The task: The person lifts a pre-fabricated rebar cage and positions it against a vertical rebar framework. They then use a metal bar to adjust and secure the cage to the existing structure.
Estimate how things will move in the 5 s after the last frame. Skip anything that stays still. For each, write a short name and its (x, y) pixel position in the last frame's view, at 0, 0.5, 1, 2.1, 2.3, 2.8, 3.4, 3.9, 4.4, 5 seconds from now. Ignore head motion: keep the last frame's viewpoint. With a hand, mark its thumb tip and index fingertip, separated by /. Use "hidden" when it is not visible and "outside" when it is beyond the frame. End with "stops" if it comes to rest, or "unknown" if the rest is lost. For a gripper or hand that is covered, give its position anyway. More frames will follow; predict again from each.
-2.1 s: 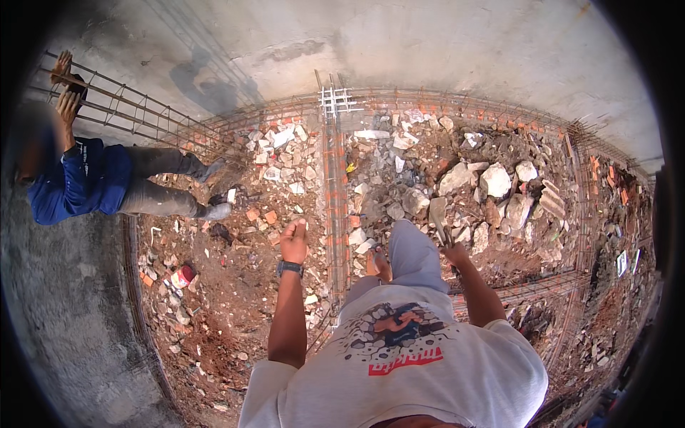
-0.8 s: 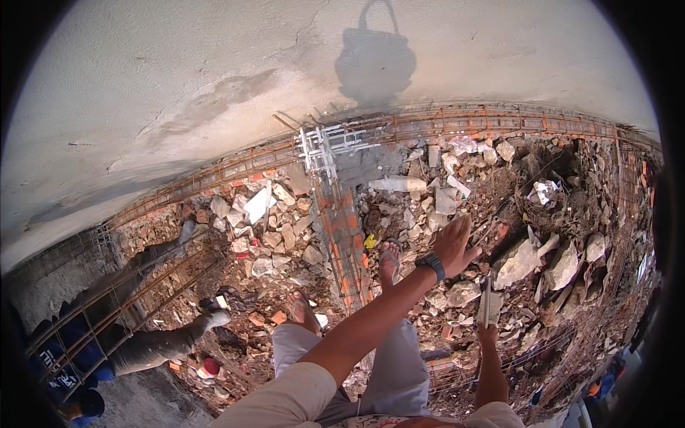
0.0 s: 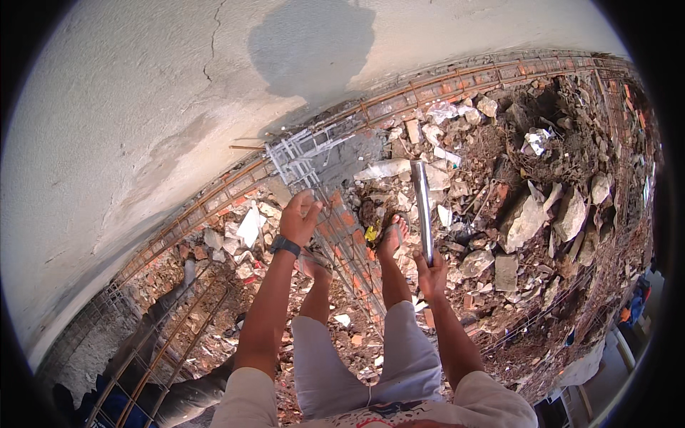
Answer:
silver metal bending bar: (423, 212) (441, 242) (402, 201) (373, 208) (375, 204) (369, 217) (365, 199) (360, 199) (356, 190) (357, 198)
left hand: (319, 203)/(310, 192) (449, 277)/(437, 243) (415, 274)/(407, 253) (322, 203)/(326, 203) (324, 216)/(328, 216) (336, 224)/(339, 223) (326, 165)/(321, 162) (324, 165)/(320, 166) (327, 158)/(325, 168) (326, 160)/(323, 155)
right hand: (416, 253)/(420, 259) (442, 231)/(445, 207) (407, 223)/(413, 226) (388, 228)/(394, 223) (388, 231)/(397, 231) (385, 241)/(392, 239) (382, 223)/(389, 223) (378, 223)/(384, 224) (372, 211)/(376, 208) (373, 209)/(377, 229)

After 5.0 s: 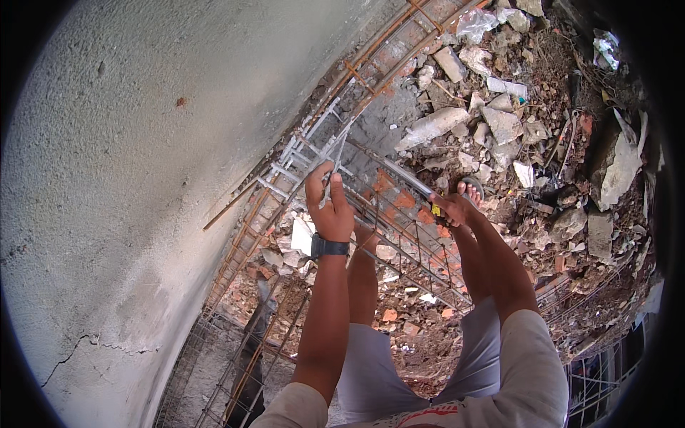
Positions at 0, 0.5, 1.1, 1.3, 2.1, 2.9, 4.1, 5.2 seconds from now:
silver metal bending bar: (405, 177) (399, 186) (394, 184) (394, 185) (412, 162) (409, 171) (396, 177) (394, 169)
left hand: (334, 172)/(328, 163) (297, 152)/(296, 156) (271, 161)/(270, 151) (275, 161)/(277, 151) (293, 151)/(296, 143) (277, 135)/(282, 132) (247, 181)/(238, 175) (260, 187)/(247, 177)
right hand: (429, 189)/(441, 209) (421, 211)/(432, 211) (420, 209)/(431, 213) (416, 208)/(427, 213) (443, 184)/(454, 189) (439, 198)/(455, 201) (430, 194)/(448, 193) (425, 182)/(438, 180)

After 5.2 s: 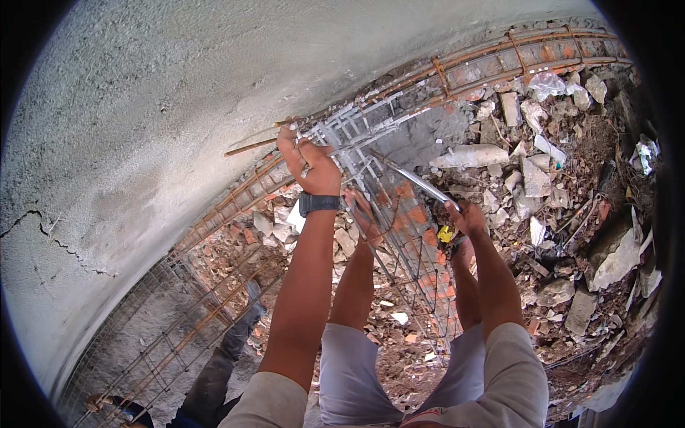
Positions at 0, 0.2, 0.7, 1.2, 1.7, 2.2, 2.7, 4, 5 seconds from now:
silver metal bending bar: (420, 182) (423, 179) (422, 178) (416, 198) (420, 178) (424, 171) (428, 169) (437, 161) (437, 161)
left hand: (301, 142)/(291, 127) (302, 139)/(292, 125) (301, 142)/(289, 126) (297, 130)/(290, 116) (336, 171)/(301, 152) (229, 157)/(233, 142) (229, 180)/(233, 154) (261, 162)/(266, 153) (267, 142)/(284, 120)
right hand: (446, 205)/(455, 208) (450, 200)/(461, 200) (451, 205)/(460, 214) (436, 227)/(448, 239) (449, 211)/(468, 215) (460, 200)/(479, 203) (459, 203)/(480, 204) (451, 147)/(461, 147) (321, 156)/(328, 92)

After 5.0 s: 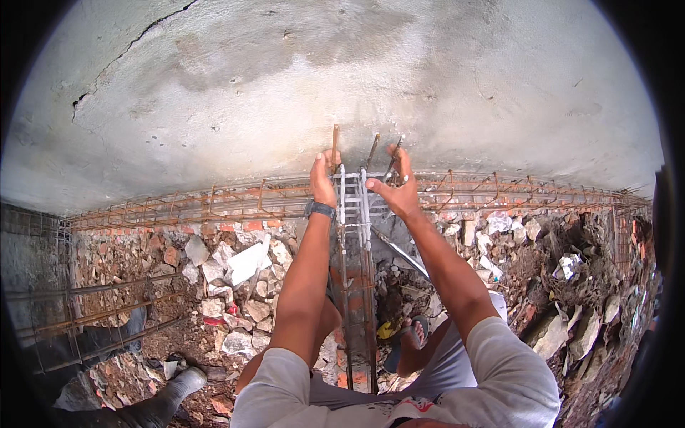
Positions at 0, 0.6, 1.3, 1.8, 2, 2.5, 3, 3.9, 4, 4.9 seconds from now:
rusty rebar column cage: (70, 321) (70, 321) (70, 321) (70, 321) (70, 321) (70, 321) (70, 321) outside hidden (327, 21)
left hand: (315, 154)/(334, 151) (321, 149)/(336, 153) (324, 147)/(338, 150) (318, 151)/(332, 152) (311, 149)/(333, 150) (314, 148)/(330, 152) (298, 164)/(319, 158) (150, 61)/(208, 34) (182, 44)/(252, 36) (265, 90)/(299, 99)
right hand: (368, 182)/(394, 147) (372, 170)/(390, 149) (379, 168)/(395, 148) (372, 171)/(388, 148) (376, 171)/(392, 148) (374, 170)/(390, 150) (375, 170)/(391, 147) (498, 80)/outside (487, 63)/(454, 35) (427, 98)/(406, 118)

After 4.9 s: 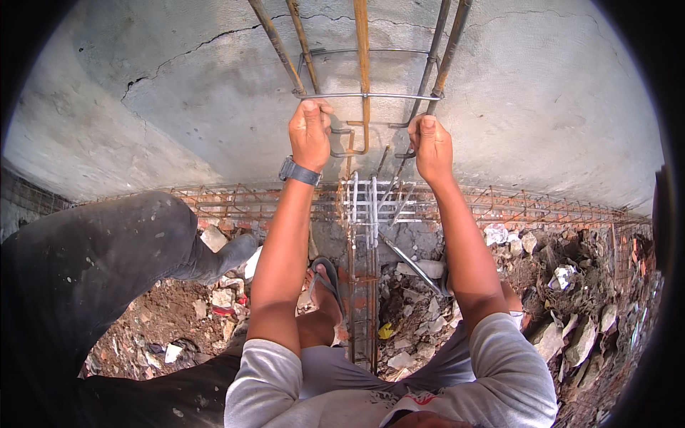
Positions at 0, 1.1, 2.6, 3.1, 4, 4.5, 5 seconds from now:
rusty rebar column cage: (364, 59) (387, 86) (380, 112) (383, 107) (377, 104) (387, 98) (388, 97)
left hand: (307, 100)/(330, 111) (333, 141)/(344, 151) (331, 169)/(341, 166) (312, 161)/(321, 152) (322, 146)/(337, 151) (323, 143)/(332, 145) (329, 141)/(334, 143)
right hand: (428, 116)/(412, 131) (424, 150)/(416, 162) (413, 178)/(401, 190) (425, 169)/(408, 180) (426, 144)/(421, 129) (421, 103)/(430, 114) (425, 107)/(423, 121)

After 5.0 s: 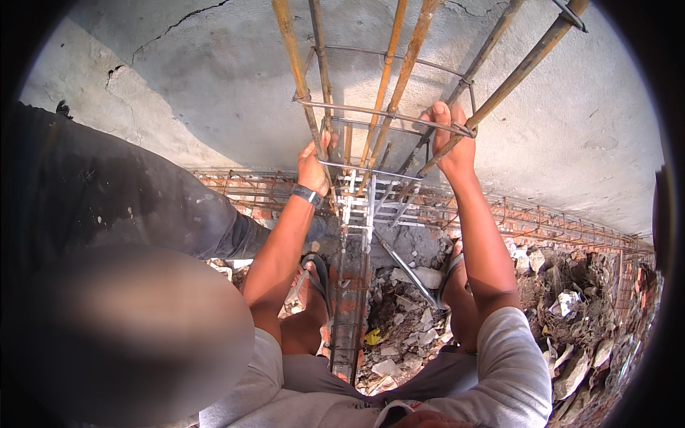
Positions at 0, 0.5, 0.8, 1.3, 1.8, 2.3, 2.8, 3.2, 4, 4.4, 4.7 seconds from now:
rusty rebar column cage: (387, 86) (387, 78) (403, 82) (383, 86) (378, 87) (387, 85) (384, 90) (386, 87) (376, 88) stops
left hand: (323, 132)/(330, 134) (325, 128)/(333, 129) (337, 129)/(339, 130) (338, 133)/(337, 144) (336, 130)/(336, 141) (334, 127)/(337, 137) (334, 129)/(338, 135) (333, 133)/(338, 137) (323, 138)/(327, 141) (308, 150)/(331, 174) (307, 151)/(328, 173)
right hand: (437, 102)/(434, 117) (447, 95)/(431, 116) (458, 98)/(442, 120) (444, 96)/(432, 104) (446, 94)/(437, 109) (439, 100)/(432, 98) (433, 164)/(432, 160) (420, 164)/(414, 168) (416, 156)/(409, 165) (415, 164)/(407, 175) (415, 162)/(406, 179)

